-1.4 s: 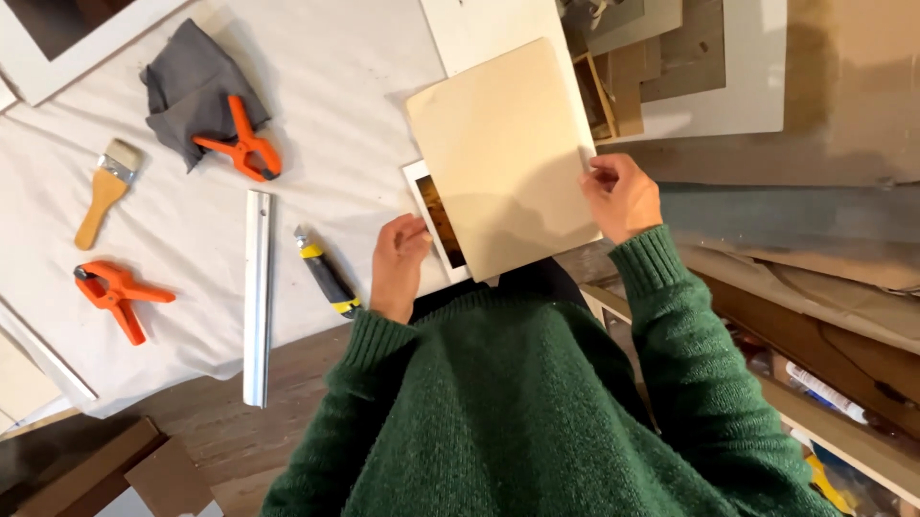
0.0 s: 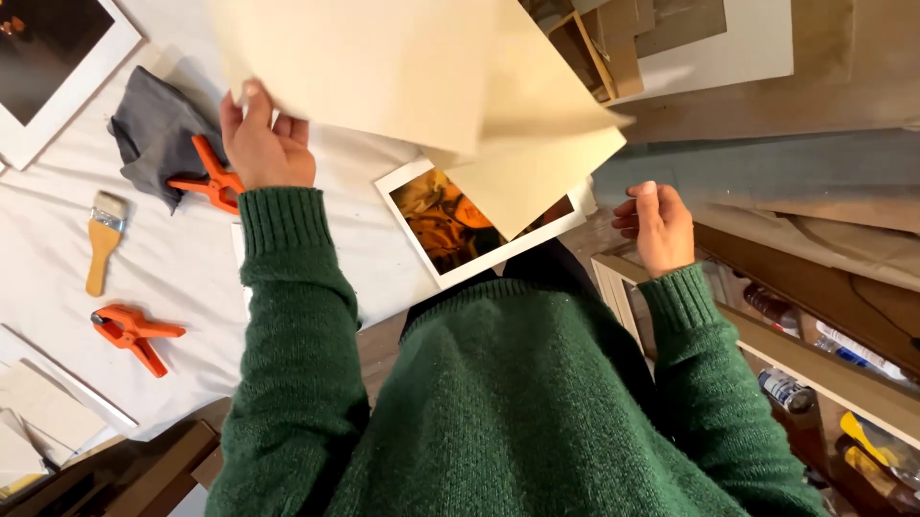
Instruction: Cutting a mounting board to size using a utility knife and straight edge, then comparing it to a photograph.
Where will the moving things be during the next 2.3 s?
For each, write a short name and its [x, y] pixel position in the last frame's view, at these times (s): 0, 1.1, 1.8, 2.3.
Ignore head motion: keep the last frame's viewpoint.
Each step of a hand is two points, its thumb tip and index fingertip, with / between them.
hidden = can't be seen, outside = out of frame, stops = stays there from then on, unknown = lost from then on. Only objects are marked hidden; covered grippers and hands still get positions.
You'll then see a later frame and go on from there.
stack of cream mounting boards: [431, 65] [481, 81] [285, 45] [268, 60]
orange photograph with white border: [479, 213] [479, 213] [479, 213] [505, 198]
left hand: [253, 87]/[244, 79] [386, 145]/[383, 135] [295, 72]/[310, 50] [452, 165]/[454, 150]
right hand: [648, 184]/[630, 195] [585, 117]/[589, 97] [609, 237]/[602, 238] [540, 269]/[529, 254]

